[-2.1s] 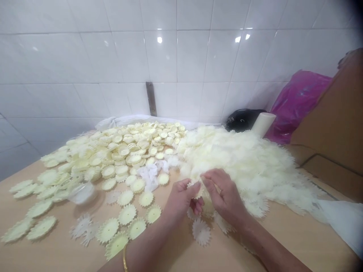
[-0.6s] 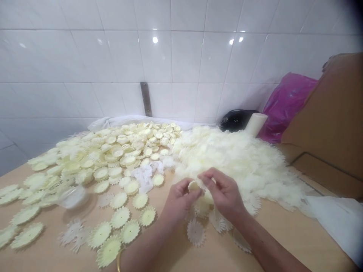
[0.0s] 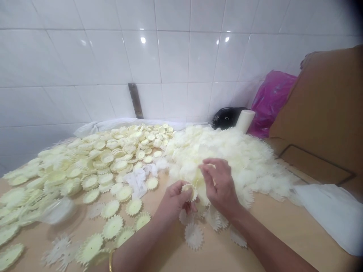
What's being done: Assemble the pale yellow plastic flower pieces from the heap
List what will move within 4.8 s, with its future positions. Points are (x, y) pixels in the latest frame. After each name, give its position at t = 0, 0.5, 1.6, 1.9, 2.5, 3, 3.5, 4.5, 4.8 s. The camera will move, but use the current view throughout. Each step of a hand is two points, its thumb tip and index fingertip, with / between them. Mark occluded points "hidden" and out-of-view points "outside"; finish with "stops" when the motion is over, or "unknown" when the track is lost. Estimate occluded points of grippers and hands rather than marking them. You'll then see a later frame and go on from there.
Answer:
stack of pale yellow flower pieces: (189, 192) (179, 187) (184, 194) (182, 192) (181, 198) (182, 192) (182, 192) (187, 195) (188, 199)
left hand: (195, 188)/(194, 191) (185, 180)/(181, 189) (188, 183)/(188, 191) (189, 187)/(190, 191) (188, 183)/(181, 195) (190, 188)/(190, 193) (188, 185)/(191, 194) (192, 188)/(193, 202) (195, 193)/(194, 204)
right hand: (206, 172)/(200, 170) (199, 176)/(193, 179) (213, 165)/(208, 159) (204, 175)/(197, 171) (192, 182)/(193, 190) (199, 177)/(196, 173) (194, 183)/(189, 183) (188, 188)/(190, 185) (193, 182)/(197, 190)

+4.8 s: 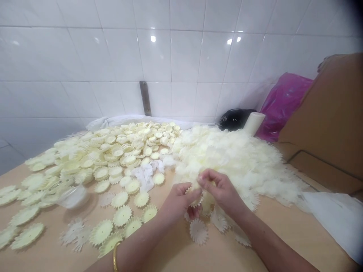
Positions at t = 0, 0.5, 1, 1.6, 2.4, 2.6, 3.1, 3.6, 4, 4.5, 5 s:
stack of pale yellow flower pieces: (195, 194) (191, 192) (190, 189) (191, 195) (184, 183) (186, 183) (188, 190) (188, 186) (187, 187) (189, 191) (189, 187)
left hand: (201, 189)/(199, 200) (199, 185)/(200, 196) (198, 183)/(199, 186) (203, 192)/(203, 192) (190, 186)/(190, 180) (193, 181)/(191, 185) (195, 180)/(187, 193) (194, 179)/(191, 187) (192, 176)/(187, 192) (185, 172)/(188, 195) (195, 182)/(190, 195)
right hand: (200, 179)/(203, 187) (196, 181)/(200, 187) (210, 167)/(222, 183) (195, 180)/(207, 198) (209, 173)/(208, 176) (207, 176)/(205, 179) (196, 187)/(194, 182) (217, 167)/(215, 161) (204, 180)/(197, 178) (199, 181)/(201, 188) (209, 173)/(204, 168)

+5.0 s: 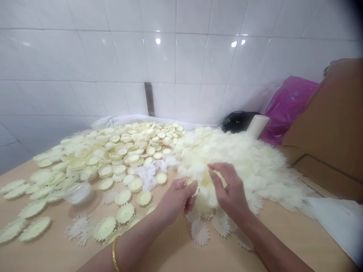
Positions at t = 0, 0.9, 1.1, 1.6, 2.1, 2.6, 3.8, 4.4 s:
stack of pale yellow flower pieces: (192, 187) (197, 195) (197, 189) (188, 188) (189, 183) (182, 177) (189, 185) (187, 185)
left hand: (198, 182)/(193, 195) (197, 181)/(196, 203) (203, 187)/(197, 201) (196, 185)/(194, 196) (193, 181)/(194, 192) (191, 176)/(186, 188) (191, 177)/(186, 191) (191, 179)/(186, 188)
right hand: (212, 174)/(207, 169) (200, 185)/(198, 190) (203, 178)/(204, 187) (204, 165)/(198, 167) (192, 149)/(193, 151) (187, 170)/(183, 174) (217, 163)/(216, 170) (208, 173)/(203, 172)

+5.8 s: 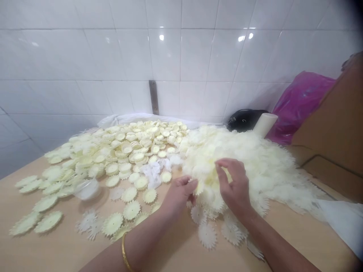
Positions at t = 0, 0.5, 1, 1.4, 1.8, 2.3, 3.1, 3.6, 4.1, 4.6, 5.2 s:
stack of pale yellow flower pieces: (195, 187) (195, 184) (195, 188) (200, 186) (201, 183) (200, 184) (195, 181) (198, 188) (199, 183) (204, 184) (197, 184)
left hand: (198, 180)/(197, 187) (196, 175)/(190, 189) (198, 175)/(193, 191) (200, 176)/(203, 191) (206, 184)/(208, 191) (204, 182)/(200, 191) (199, 179)/(197, 183) (197, 178)/(196, 192) (201, 179)/(202, 187) (204, 182)/(208, 190) (199, 180)/(196, 188)
right hand: (219, 169)/(216, 166) (207, 178)/(201, 180) (199, 183)/(197, 182) (198, 184)/(199, 182) (204, 176)/(207, 183) (208, 174)/(215, 188) (222, 164)/(218, 160) (199, 184)/(201, 187) (206, 175)/(206, 183) (206, 174)/(211, 186) (225, 160)/(228, 161)

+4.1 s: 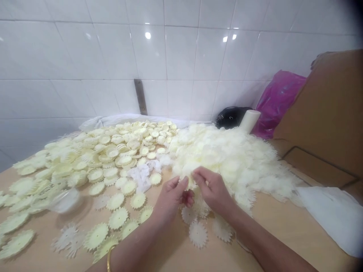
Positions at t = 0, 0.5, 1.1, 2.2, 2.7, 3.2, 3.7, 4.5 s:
stack of pale yellow flower pieces: (188, 184) (193, 184) (185, 185) (182, 177) (183, 183) (187, 183) (181, 185) (185, 189)
left hand: (189, 179)/(191, 187) (192, 182)/(197, 190) (188, 181)/(185, 189) (183, 176)/(180, 181) (188, 180)/(180, 190) (186, 177)/(184, 183) (185, 181)/(178, 182) (193, 179)/(185, 195)
right hand: (194, 175)/(194, 183) (194, 174)/(200, 186) (212, 159)/(215, 159) (202, 165)/(205, 156) (192, 180)/(191, 169) (192, 176)/(194, 188) (203, 162)/(209, 173) (190, 184)/(192, 188)

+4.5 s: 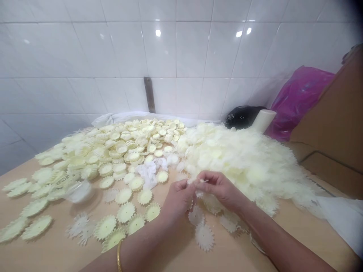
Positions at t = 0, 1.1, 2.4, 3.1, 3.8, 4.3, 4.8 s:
stack of pale yellow flower pieces: (193, 189) (191, 195) (187, 196) (192, 186) (190, 191) (194, 188) (193, 187)
left hand: (201, 179)/(192, 194) (192, 173)/(197, 185) (193, 177)/(193, 189) (199, 188)/(197, 185) (198, 179)/(185, 191) (203, 186)/(193, 186) (199, 182)/(194, 188)
right hand: (199, 184)/(200, 188) (197, 182)/(213, 188) (203, 182)/(199, 186) (204, 176)/(201, 179) (194, 188)/(194, 187) (202, 178)/(203, 185) (216, 164)/(217, 168)

